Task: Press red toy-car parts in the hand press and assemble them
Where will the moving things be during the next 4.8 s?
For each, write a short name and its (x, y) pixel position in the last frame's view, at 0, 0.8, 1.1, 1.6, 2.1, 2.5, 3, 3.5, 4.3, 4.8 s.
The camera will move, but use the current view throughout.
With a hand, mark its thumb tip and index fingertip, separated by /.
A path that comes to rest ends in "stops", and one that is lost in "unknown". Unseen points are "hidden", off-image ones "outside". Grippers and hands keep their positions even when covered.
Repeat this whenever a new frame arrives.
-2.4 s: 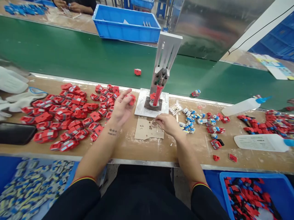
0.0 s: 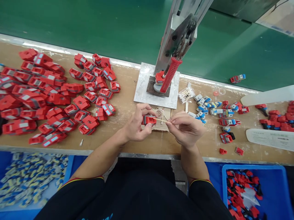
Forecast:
red toy-car body: (149, 120) (144, 108) (146, 107) (153, 113) (154, 114) (153, 114) (151, 113) (145, 103) (151, 107) (151, 106)
white, blue and yellow toy-car part: hidden hidden hidden hidden hidden hidden hidden hidden (174, 108) (168, 110)
cotton swab: (162, 120) (164, 113) (163, 113) (169, 115) (164, 116) (163, 116) (167, 114) hidden hidden hidden
left hand: (150, 126)/(152, 112) (148, 112)/(147, 106) (150, 111)/(150, 105) (158, 118)/(158, 112) (159, 119)/(160, 113) (159, 119)/(158, 112) (156, 117)/(156, 112) (149, 109)/(145, 100) (154, 114)/(154, 102) (154, 114)/(152, 99)
right hand: (165, 121)/(168, 126) (163, 112)/(165, 115) (161, 112)/(164, 116) (176, 113)/(181, 116) (168, 115)/(174, 118) (167, 114)/(172, 118) (176, 113)/(180, 117) (195, 105)/(194, 103) (172, 112)/(172, 108) (164, 115)/(168, 106)

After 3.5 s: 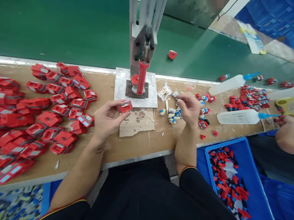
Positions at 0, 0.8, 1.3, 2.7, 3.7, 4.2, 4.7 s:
red toy-car body: (125, 107) (130, 110) (129, 110) (127, 119) (119, 90) (121, 90) (122, 89)
white, blue and yellow toy-car part: hidden (151, 107) (146, 110) (134, 128) hidden hidden hidden
red hand-press lever: (142, 78) (142, 78) (142, 78) (142, 78) (142, 78) hidden outside
left hand: (130, 112)/(124, 104) (135, 116)/(133, 105) (134, 116)/(130, 102) (136, 134)/(121, 110) (124, 99)/(133, 86) (125, 96)/(139, 84) (124, 96)/(138, 85)
right hand: (171, 102)/(170, 100) (150, 111)/(149, 107) (144, 115)/(147, 107) (137, 137)/(140, 116) (144, 104)/(136, 98) unknown

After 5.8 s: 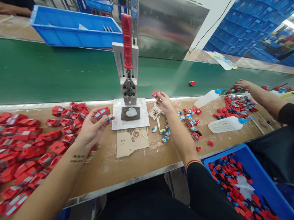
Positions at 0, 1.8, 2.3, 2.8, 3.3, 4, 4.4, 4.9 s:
red toy-car body: (102, 113) hidden (127, 108) stops
red toy-car body: (74, 106) (74, 106) (71, 104) (67, 102) (116, 129) (125, 136) stops
assembled red and white toy car: (157, 95) (172, 100) stops
white, blue and yellow toy-car part: (109, 118) hidden (128, 113) stops
red hand-press lever: (127, 42) (136, 104) (130, 107) stops
left hand: (109, 115)/(103, 109) (133, 109)/(135, 105) (71, 102)/(74, 94) (81, 100)/(69, 100) (125, 133)/(120, 123) (132, 140)/(128, 132) stops
right hand: (155, 91)/(155, 94) (110, 118)/(122, 119) (169, 112)/(162, 118) (153, 120)/(154, 126) (138, 132)/(137, 134) (142, 130)/(146, 131) (134, 134)/(137, 136) (139, 132)/(143, 134)

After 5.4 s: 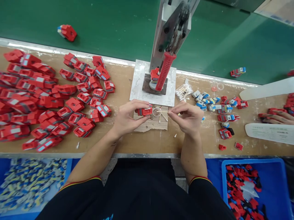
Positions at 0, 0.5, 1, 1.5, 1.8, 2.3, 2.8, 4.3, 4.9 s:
red toy-car body: (145, 111) (146, 113) (146, 113) (142, 104) (142, 105) (142, 114) (137, 107) (145, 122) (146, 125)
white, blue and yellow toy-car part: hidden hidden hidden (189, 118) (186, 117) (187, 114) (163, 110) (151, 132) (150, 135)
cotton swab: (164, 112) (154, 116) (159, 115) hidden hidden hidden hidden hidden hidden
left hand: (151, 117)/(150, 109) (152, 117)/(152, 111) (152, 117)/(152, 111) (146, 110)/(143, 101) (146, 111)/(142, 98) (153, 119)/(152, 106) (149, 117)/(149, 100) (153, 140)/(148, 112) (152, 145)/(150, 119)
right hand: (164, 111)/(167, 115) (156, 116)/(162, 120) (165, 114)/(171, 118) (200, 111)/(200, 106) (187, 119)/(183, 116) (191, 119)/(192, 112) (162, 115)/(169, 109) (156, 139)/(154, 107) (153, 147)/(151, 113)

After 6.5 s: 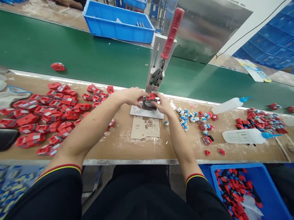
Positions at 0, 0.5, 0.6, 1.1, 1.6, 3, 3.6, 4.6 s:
red toy-car body: (151, 97) (176, 104) (181, 104) (175, 91) hidden (192, 94) stops
red toy-car body: (140, 98) (136, 89) (137, 91) (135, 91) (137, 93) (149, 97) stops
white, blue and yellow toy-car part: (150, 103) (172, 109) (178, 110) (174, 98) hidden hidden hidden hidden
white, blue and yellow toy-car part: hidden (137, 94) (137, 96) (137, 96) (138, 97) (150, 102) stops
red hand-press lever: (172, 34) (172, 34) (172, 34) (172, 34) (172, 34) (160, 99) (158, 98) (156, 99)
left hand: (141, 107)/(150, 98) (136, 97)/(135, 87) (136, 97)/(134, 87) (139, 99)/(135, 91) (141, 102)/(138, 93) (151, 103)/(152, 95) stops
right hand: (152, 104)/(152, 95) (176, 107)/(170, 101) (179, 105)/(170, 100) (174, 95)/(173, 89) (161, 83)/(159, 79) (156, 97)/(159, 91) (151, 99)/(150, 93) (151, 102)/(149, 95)

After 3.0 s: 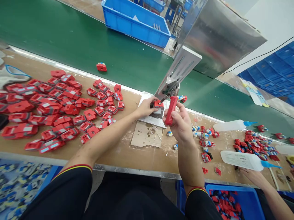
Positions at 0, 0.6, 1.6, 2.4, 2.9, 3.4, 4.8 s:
red toy-car body: (121, 106) (121, 106) (121, 106) (121, 106) (121, 106) (126, 107) (152, 134)
red hand-press lever: (171, 111) (170, 110) (169, 111) (164, 106) stops
left hand: (157, 110)/(159, 101) (157, 110)/(159, 101) (158, 109)/(159, 101) (159, 109)/(159, 102) (119, 98)/(128, 94) (120, 104)/(123, 105) (155, 139)/(151, 132)
right hand: (170, 111)/(172, 102) (165, 113)/(162, 103) (164, 115)/(160, 104) (155, 110)/(155, 108) (164, 126)/(163, 124) (158, 131)/(156, 132) (160, 132)/(162, 135)

